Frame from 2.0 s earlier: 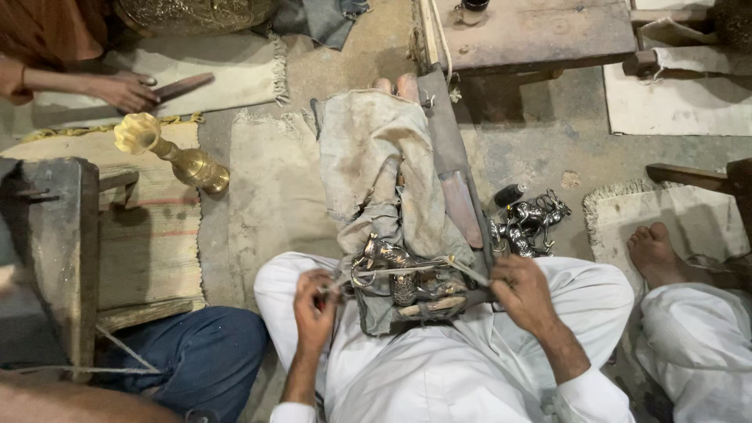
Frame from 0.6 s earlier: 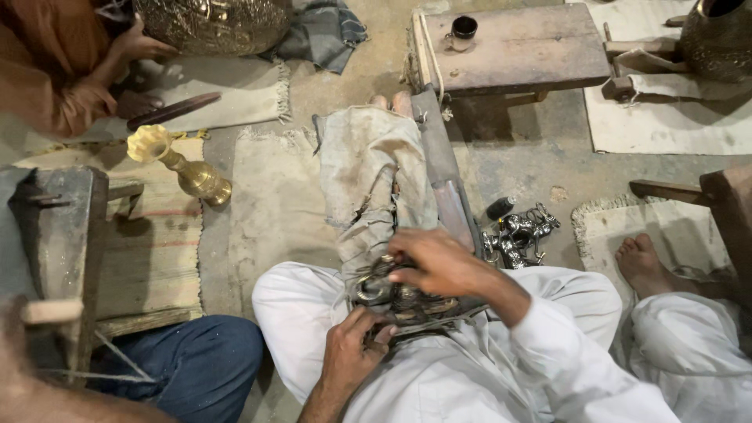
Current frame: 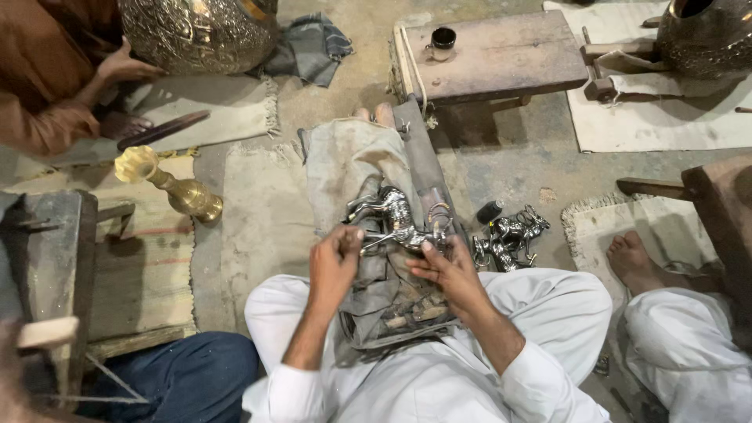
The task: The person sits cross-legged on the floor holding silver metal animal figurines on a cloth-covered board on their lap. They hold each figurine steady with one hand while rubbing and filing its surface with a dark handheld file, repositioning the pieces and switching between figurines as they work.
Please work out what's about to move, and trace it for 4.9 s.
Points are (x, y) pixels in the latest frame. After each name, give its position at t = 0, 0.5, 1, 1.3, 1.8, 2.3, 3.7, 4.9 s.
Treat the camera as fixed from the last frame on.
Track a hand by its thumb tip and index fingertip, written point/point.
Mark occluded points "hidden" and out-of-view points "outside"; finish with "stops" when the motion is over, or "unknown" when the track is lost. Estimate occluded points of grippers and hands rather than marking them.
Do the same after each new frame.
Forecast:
silver goat figurine: (397, 219) (391, 227) (386, 250) (386, 254) (398, 237) (472, 233) (449, 257) (437, 266)
left hand: (358, 237)/(359, 236) (385, 276)/(343, 250) (374, 298)/(346, 268) (342, 304)/(335, 281) (342, 256)/(349, 244) (377, 221)/(378, 215) (381, 217)/(381, 211) (383, 217)/(384, 215)
right hand: (429, 246)/(434, 234) (433, 247)/(439, 236) (422, 284)/(432, 268) (444, 277)/(448, 265) (441, 241)/(435, 241) (519, 250)/(511, 248) (500, 278)/(491, 273) (486, 279)/(478, 273)

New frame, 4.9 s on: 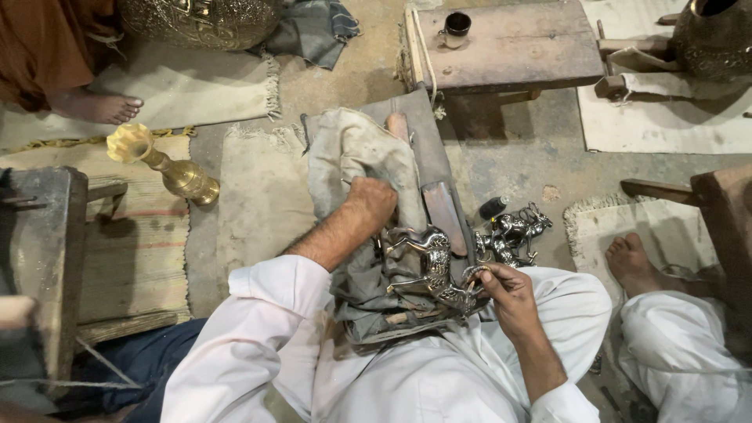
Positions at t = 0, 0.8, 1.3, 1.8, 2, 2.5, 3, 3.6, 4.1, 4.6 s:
silver goat figurine: (437, 261) (395, 249) (399, 251) (399, 252) (394, 248) (395, 245) (395, 245) (395, 245) (393, 249) (389, 250)
small brown chisel with red finger guards: hidden (273, 184) (303, 227) (274, 222) (269, 239) (339, 330) hidden hidden hidden hidden
thin metal chisel: hidden (292, 166) (315, 221) (303, 230) stops
thin grey cloth strap: hidden hidden hidden hidden hidden hidden (409, 315) (408, 245) (438, 282) (372, 288)
left hand: (384, 207)/(385, 205) (277, 147)/(282, 160) (296, 192)/(312, 206) (258, 200)/(269, 205) (240, 223)/(256, 224) (330, 309)/(345, 312) (376, 346)/(382, 336) (387, 271)/(377, 268) (430, 328)/(426, 323) (331, 285)/(320, 287)
right hand: (485, 275)/(478, 269) (441, 252)/(432, 252) (447, 250)/(438, 247) (449, 249)/(441, 246) (445, 249)/(436, 247) (461, 269)/(469, 268) (442, 327)/(439, 312) (436, 224)/(433, 220) (431, 250)/(433, 252) (431, 253)/(427, 253)

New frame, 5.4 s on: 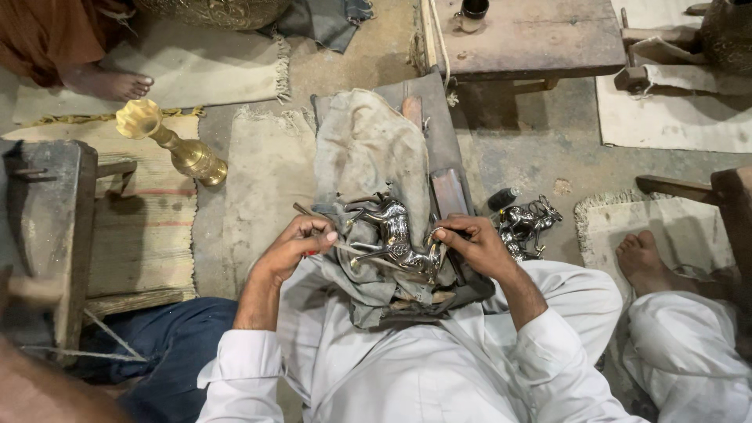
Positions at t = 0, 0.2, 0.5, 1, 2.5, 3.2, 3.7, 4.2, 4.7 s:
small brown chisel with red finger guards: (313, 244) hidden hidden hidden hidden (288, 261) (333, 244) (342, 250) (347, 251)
thin grey cloth strap: (364, 250) (361, 240) (358, 230) (368, 239) stops
left hand: (335, 235)/(330, 244) (340, 206)/(340, 227) (357, 217)/(349, 216) (357, 233)/(348, 220) (355, 207)/(371, 205) (267, 253)/(278, 242) (329, 242)/(330, 228) (338, 239)/(341, 234) (354, 243)/(342, 232)
right hand: (439, 235)/(434, 228) (438, 235)/(433, 229) (438, 238)/(435, 231) (440, 242)/(437, 234) (439, 253)/(445, 234) (481, 223)/(482, 215) (477, 225)/(470, 222) (491, 253)/(481, 246) (483, 258)/(474, 248)

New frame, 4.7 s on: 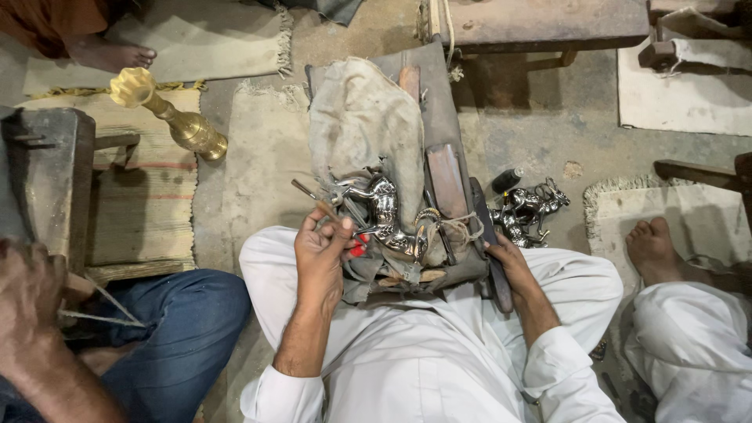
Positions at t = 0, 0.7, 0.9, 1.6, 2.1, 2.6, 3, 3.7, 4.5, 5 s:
long dark wooden striking stick: (490, 244) (511, 206) (489, 193) (519, 170) (504, 161) (506, 159) (507, 152) (471, 321) stops
flat pinkish-grey rectangular slab: (447, 184) (447, 184) (447, 184) (447, 184) (447, 184) (447, 184) (447, 184) (447, 184) (447, 180) (460, 162)
small brown chisel with red finger guards: (341, 227) (380, 199) (386, 201) (386, 202) (385, 203) (387, 200) (391, 198) (330, 235) (331, 223) (324, 212)
thin dark metal tool: (445, 243) (445, 243) (445, 243) (445, 243) (445, 243) (445, 243) (445, 243) (445, 243) (468, 170) (480, 164)
left hand: (347, 219)/(337, 208) (391, 210)/(377, 188) (390, 208)/(382, 188) (385, 214)/(375, 197) (382, 214)/(375, 193) (384, 213)/(381, 193) (378, 217)/(385, 191) (334, 235)/(333, 228) (333, 223)/(335, 212) (331, 216)/(336, 207)
right hand: (483, 241)/(475, 230) (494, 227)/(494, 215) (483, 216)/(493, 194) (495, 171)/(489, 155) (499, 167)/(490, 145) (505, 169)/(497, 149) (502, 169)/(495, 151) (502, 299)/(505, 288) (445, 188)/(468, 169) (460, 165)/(474, 150)

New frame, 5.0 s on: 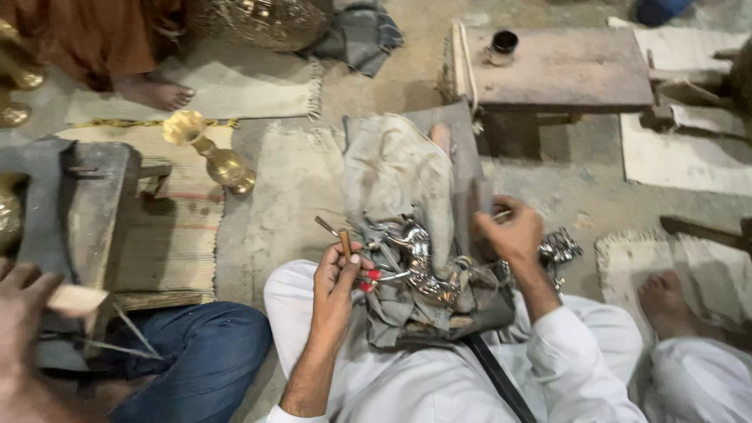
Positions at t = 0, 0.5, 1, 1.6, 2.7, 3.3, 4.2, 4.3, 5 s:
long dark wooden striking stick: (499, 378) (499, 378) (499, 378) (499, 378) (499, 378) (499, 378) (562, 301) (557, 286) (546, 232)
flat pinkish-grey rectangular slab: (481, 211) (301, 182) (291, 169) (261, 112) stops
small brown chisel with red finger guards: (350, 253) (291, 197) (277, 172) (293, 170) (315, 214) (334, 245) (399, 230) (401, 231) hidden
thin dark metal tool: (501, 215) hidden hidden hidden (256, 138) stops
left hand: (357, 257)/(361, 248) (311, 182)/(306, 187) (295, 152)/(291, 162) (292, 145)/(294, 147) (319, 202)/(321, 198) (355, 260)/(344, 236) (418, 248)/(402, 234) (418, 248)/(404, 235) (414, 249)/(413, 233)
right hand: (479, 213)/(492, 199) (404, 198)/(406, 178) (426, 215)/(421, 207) (427, 218)/(423, 209) (418, 207)/(414, 202) (530, 273)/(521, 279) (543, 303)/(534, 300) (538, 293)/(534, 291) (513, 210)/(516, 199)

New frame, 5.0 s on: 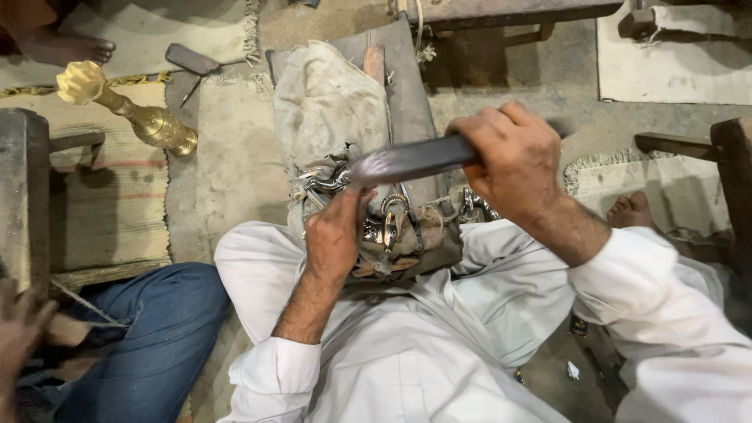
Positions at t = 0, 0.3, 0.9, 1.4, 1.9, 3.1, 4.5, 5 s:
long dark wooden striking stick: (458, 150) (467, 138) (486, 135) (474, 130) (478, 133) (484, 121) (505, 144) (514, 159)
small brown chisel with red finger guards: hidden hidden (365, 186) (371, 178) (374, 192) (375, 187) (389, 193) (391, 194)
left hand: (364, 193)/(360, 176) (365, 195)/(359, 179) (360, 198)/(360, 175) (363, 200)/(362, 176) (366, 203)/(366, 184) (367, 207)/(370, 181) (360, 213)/(377, 181) (361, 209)/(382, 180)
right hand: (458, 137)/(458, 124) (471, 134)/(461, 116) (492, 138)/(477, 121) (488, 138)/(476, 117) (490, 142)/(475, 119) (485, 140)/(486, 103) (499, 148)/(509, 132) (509, 165)/(505, 149)

